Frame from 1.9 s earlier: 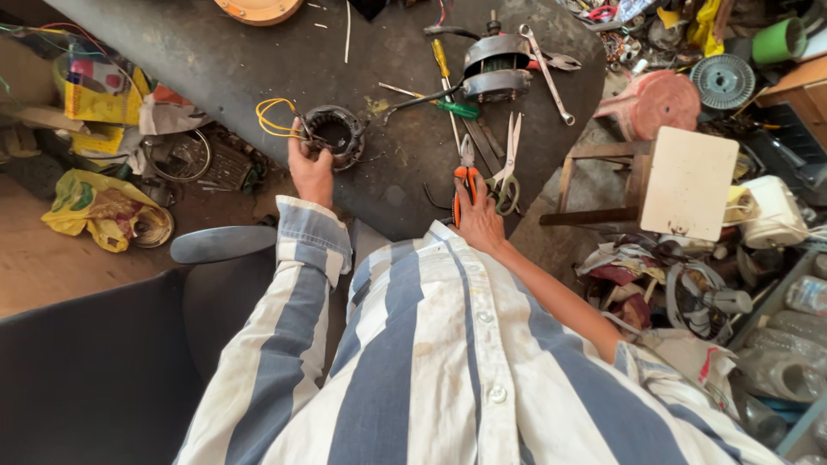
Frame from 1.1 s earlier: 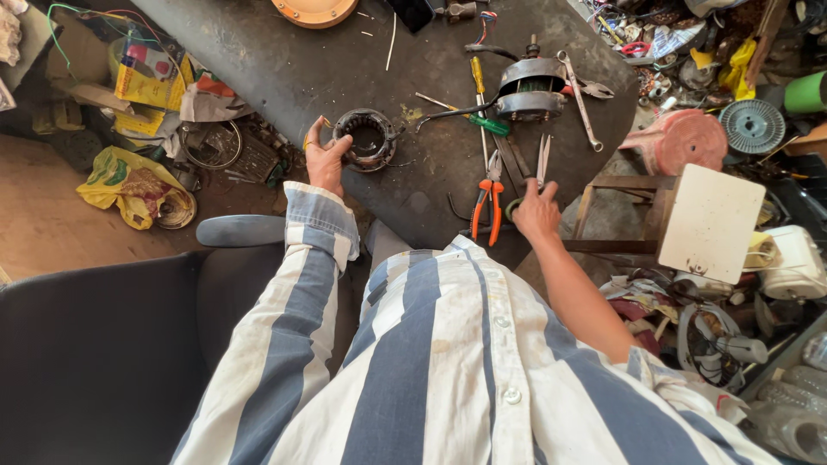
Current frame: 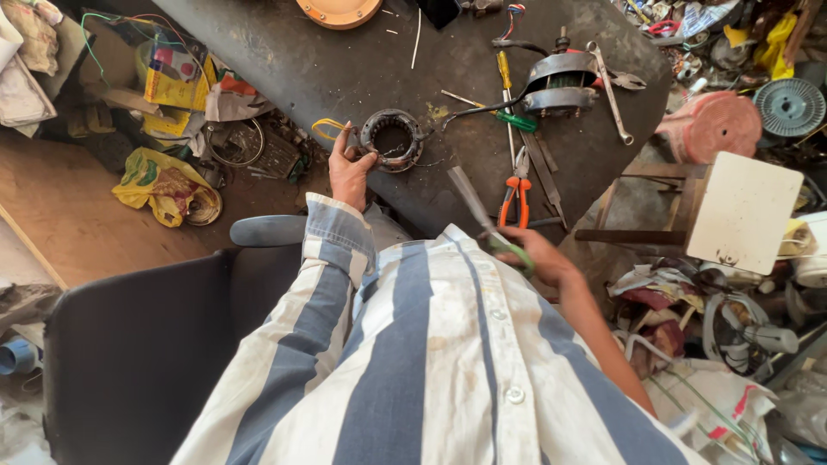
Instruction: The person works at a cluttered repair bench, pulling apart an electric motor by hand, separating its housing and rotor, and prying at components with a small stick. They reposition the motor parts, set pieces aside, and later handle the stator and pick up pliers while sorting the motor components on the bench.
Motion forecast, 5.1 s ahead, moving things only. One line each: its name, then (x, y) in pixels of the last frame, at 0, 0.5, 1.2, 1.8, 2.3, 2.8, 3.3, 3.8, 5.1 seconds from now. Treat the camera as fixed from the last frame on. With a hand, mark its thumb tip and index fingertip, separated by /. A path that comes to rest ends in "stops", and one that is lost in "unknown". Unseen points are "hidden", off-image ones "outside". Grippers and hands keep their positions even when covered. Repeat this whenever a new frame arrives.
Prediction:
looped yellow wire leads: (326, 128) (330, 139) (334, 159) (331, 166) (333, 166) (332, 169) (330, 165) (338, 165) (341, 165)
green-handled scissors: (491, 230) (403, 183) (411, 198) (407, 189) (407, 190) (410, 188) (431, 215) (399, 198) (394, 198)
left hand: (374, 152)/(347, 119) (370, 155)/(352, 127) (376, 169)/(364, 148) (372, 171)/(358, 150) (374, 170)/(362, 151) (369, 172)/(357, 153) (358, 172)/(353, 160) (356, 178)/(360, 165) (347, 168)/(354, 172)
right hand: (496, 260)/(489, 233) (410, 208)/(402, 196) (412, 216)/(406, 201) (410, 214)/(406, 197) (414, 214)/(409, 197) (413, 209)/(410, 200) (438, 240)/(432, 227) (406, 223)/(404, 205) (402, 215)/(397, 206)

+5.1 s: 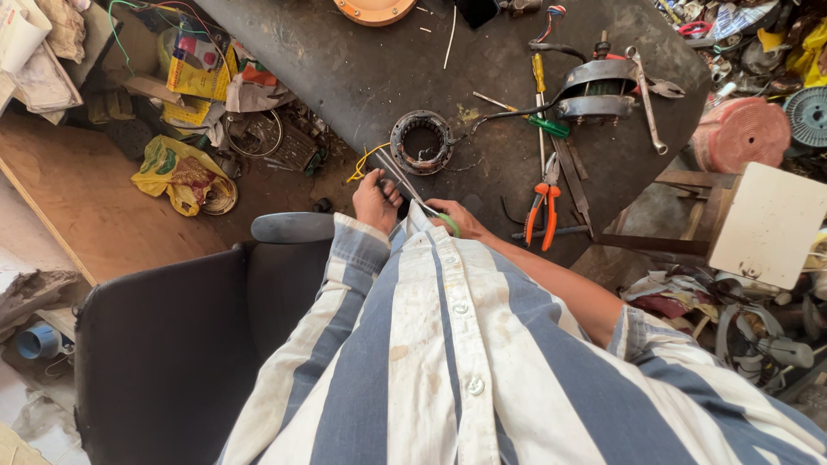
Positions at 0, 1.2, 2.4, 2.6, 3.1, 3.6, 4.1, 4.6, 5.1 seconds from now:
dark ring-shaped motor stator: (421, 142) (423, 140) (422, 139) (422, 140) (421, 143) (420, 143) (417, 140) (406, 130) (405, 131)
looped yellow wire leads: (364, 163) (428, 33) stops
green-handled scissors: (421, 200) (515, 202) (498, 199) stops
left hand: (375, 168)/(382, 172) (429, 161)/(441, 106) (429, 164)/(419, 125) (430, 166)/(414, 127) (444, 189)/(416, 142) (422, 158)/(381, 154) (412, 154)/(369, 134) (390, 127)/(369, 86) (397, 131)/(371, 110)
right hand: (429, 218)/(423, 208) (497, 226)/(529, 203) (455, 152)/(446, 138) (452, 151)/(452, 143) (480, 162)/(477, 154) (465, 153)/(465, 137) (446, 148)/(451, 137) (498, 193)/(499, 180) (544, 148)/(545, 117)

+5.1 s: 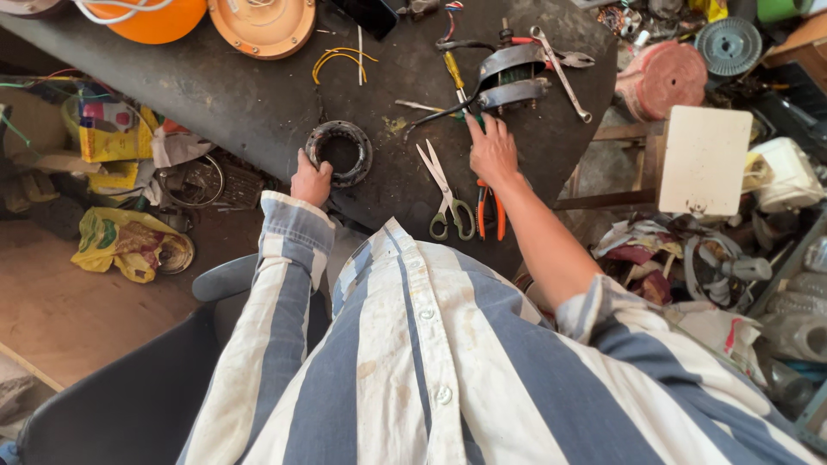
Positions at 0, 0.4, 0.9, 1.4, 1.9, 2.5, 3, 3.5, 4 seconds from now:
dark ring-shaped motor stator: (339, 154) (347, 149) (348, 147) (348, 147) (349, 147) (362, 142) (359, 139) (357, 144) (354, 147)
green-handled screwdriver: (450, 112) (454, 127) (410, 200) (409, 193) (387, 186) (358, 170) (280, 98) (230, 51) (400, 88)
left hand: (328, 158)/(298, 141) (338, 147)/(313, 117) (334, 145)/(317, 112) (335, 148)/(316, 113) (362, 152)/(328, 100) (371, 165)/(365, 121) (375, 162)/(365, 123) (373, 165)/(367, 112) (362, 176)/(365, 106)
right hand: (476, 143)/(469, 113) (475, 148)/(474, 124) (430, 214)/(428, 198) (431, 209)/(431, 196) (407, 214)/(405, 187) (408, 216)/(402, 185) (369, 172)/(373, 172) (370, 164)/(377, 156) (463, 210)/(476, 194)

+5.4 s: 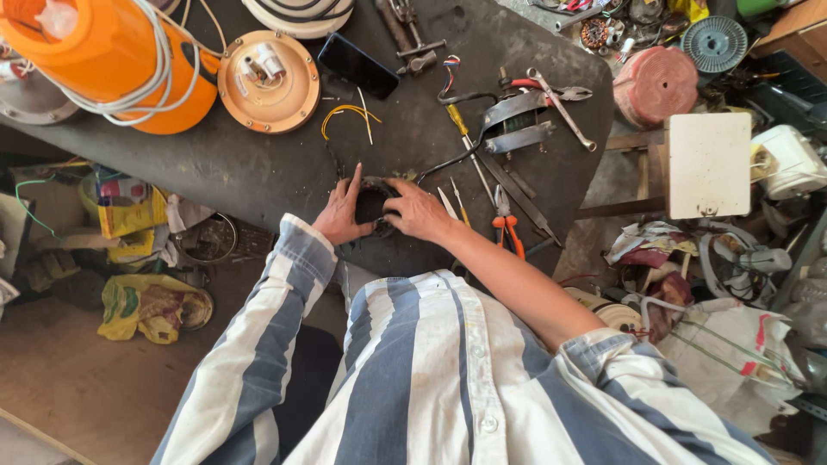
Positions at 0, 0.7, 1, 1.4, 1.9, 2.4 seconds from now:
green-handled screwdriver: (463, 211) (463, 211) (463, 211) (463, 211) (463, 211) (521, 172)
left hand: (374, 228)/(355, 164) (372, 228)/(352, 163) (385, 184)/(368, 133) (430, 143)/(428, 103) (374, 195)/(385, 161) (374, 201)/(393, 160)
right hand: (389, 219)/(387, 211) (414, 217)/(410, 191) (556, 146)/(555, 137) (489, 144)/(518, 112) (486, 140)/(508, 120) (470, 221)/(486, 204)

